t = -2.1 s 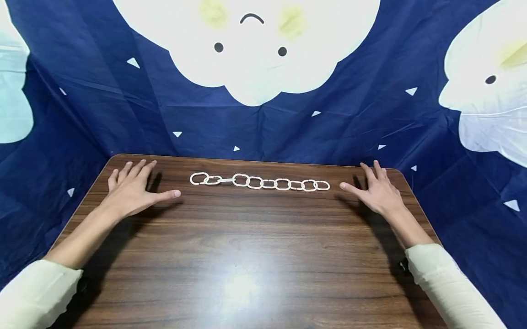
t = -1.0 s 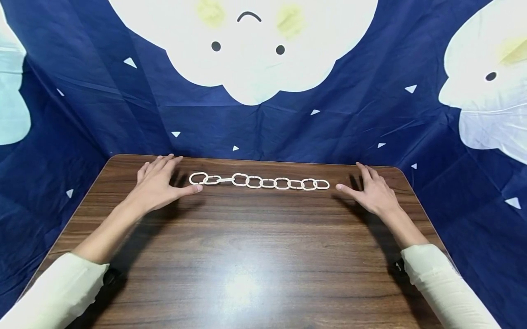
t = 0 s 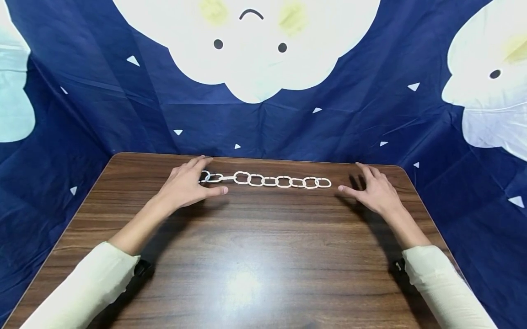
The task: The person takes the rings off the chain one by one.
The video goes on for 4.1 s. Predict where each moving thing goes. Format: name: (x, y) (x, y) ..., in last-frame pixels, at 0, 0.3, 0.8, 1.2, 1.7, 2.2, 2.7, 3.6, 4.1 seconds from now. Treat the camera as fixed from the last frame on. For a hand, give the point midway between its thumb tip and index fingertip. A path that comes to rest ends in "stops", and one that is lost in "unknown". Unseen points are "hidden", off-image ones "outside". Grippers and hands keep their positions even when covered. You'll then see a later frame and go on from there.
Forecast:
left hand: (211, 173) (218, 179) (227, 181) (239, 182) (253, 184) (259, 186) (271, 187) (294, 191) (300, 194)
right hand: (342, 174) (338, 179) (334, 179) (333, 181) (329, 184) (324, 187) (323, 189) stops

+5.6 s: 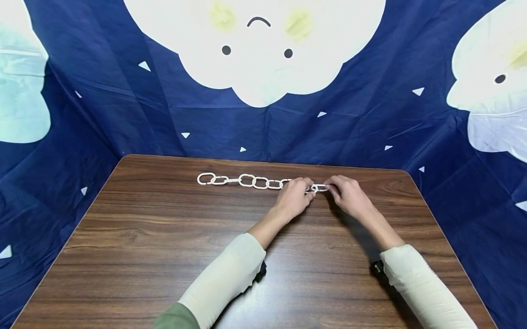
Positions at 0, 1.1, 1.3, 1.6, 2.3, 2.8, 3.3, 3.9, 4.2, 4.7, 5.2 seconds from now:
white plastic chain: (261, 183) (262, 184) (261, 185) (256, 183) (247, 182) (273, 186) (267, 184) (271, 187) (275, 189) (268, 189) (265, 188)
white plastic ring: (322, 187) (311, 188) (308, 187) (302, 186) (289, 181) (281, 175) (278, 168) (279, 160) (277, 160) (276, 163) (277, 167)
white plastic ring: (313, 189) (303, 190) (301, 189) (298, 188) (290, 188) (283, 185) (280, 177) (281, 169) (278, 171) (276, 174) (273, 172)
left hand: (308, 191) (297, 187) (295, 186) (289, 184) (277, 180) (267, 173) (265, 166) (270, 170) (272, 174) (267, 173) (263, 170)
right hand: (320, 186) (309, 185) (306, 185) (301, 184) (289, 182) (281, 176) (278, 167) (280, 159) (278, 160) (276, 165) (278, 170)

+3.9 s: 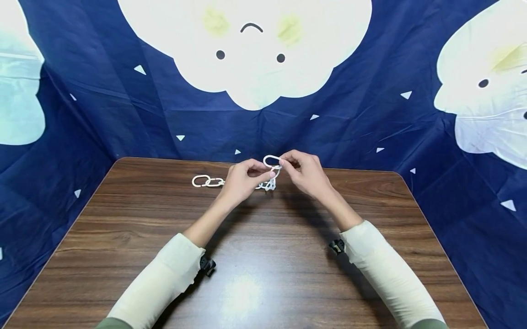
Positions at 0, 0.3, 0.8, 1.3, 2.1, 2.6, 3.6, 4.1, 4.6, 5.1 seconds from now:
white plastic ring: (273, 162) (271, 162) (270, 165) (272, 169) (274, 173) (281, 174) (300, 182) (302, 184) (302, 185) (306, 185)
white plastic ring: (275, 171) (272, 173) (270, 175) stops
right hand: (274, 161) (272, 162) (270, 166) (272, 171) (274, 176) (279, 178) (299, 185) (301, 188) (301, 188) (305, 187)

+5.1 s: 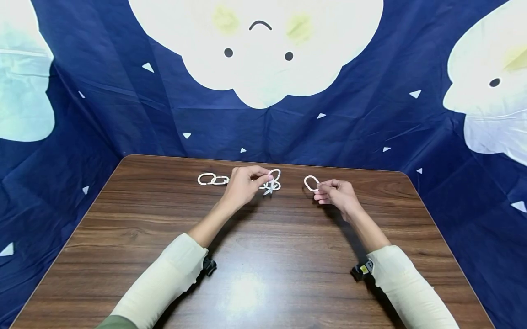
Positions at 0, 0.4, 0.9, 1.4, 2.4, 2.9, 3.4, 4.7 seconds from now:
white plastic ring: (312, 184) (321, 185) (333, 189) (345, 189) (355, 190) (355, 190) stops
right hand: (311, 187) (319, 188) (330, 191) (343, 190) (353, 192) (355, 194) (353, 195) (343, 187)

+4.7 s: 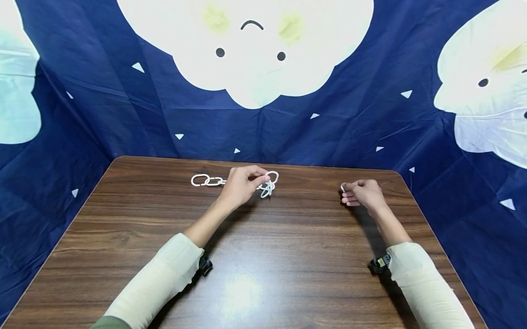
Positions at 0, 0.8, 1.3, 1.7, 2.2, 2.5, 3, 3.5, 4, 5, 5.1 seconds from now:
left hand: (262, 176) (262, 176) (262, 176) (263, 176) (264, 177) (265, 178) (266, 178) (266, 179) (263, 178) (266, 189) (267, 189)
right hand: (336, 187) (314, 187) (302, 183) (294, 179) (281, 176) (275, 179) (271, 180) (268, 180) (270, 178) (275, 175) (275, 175)

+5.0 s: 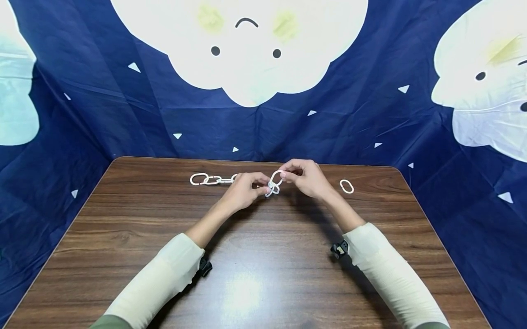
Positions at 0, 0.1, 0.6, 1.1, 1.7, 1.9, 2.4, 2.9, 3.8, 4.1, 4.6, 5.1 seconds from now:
white plastic ring: (277, 178) (277, 178) (277, 178) (280, 177) (280, 180) (279, 181) (277, 182) (280, 183) (295, 182) (299, 184) (310, 189) (321, 190)
left hand: (264, 187) (265, 187) (262, 187) (259, 183) stops
right hand: (273, 173) (273, 173) (273, 174) (277, 177) (273, 182) (273, 183) (271, 182) (272, 183) (293, 187) (298, 190) (308, 194) (318, 194)

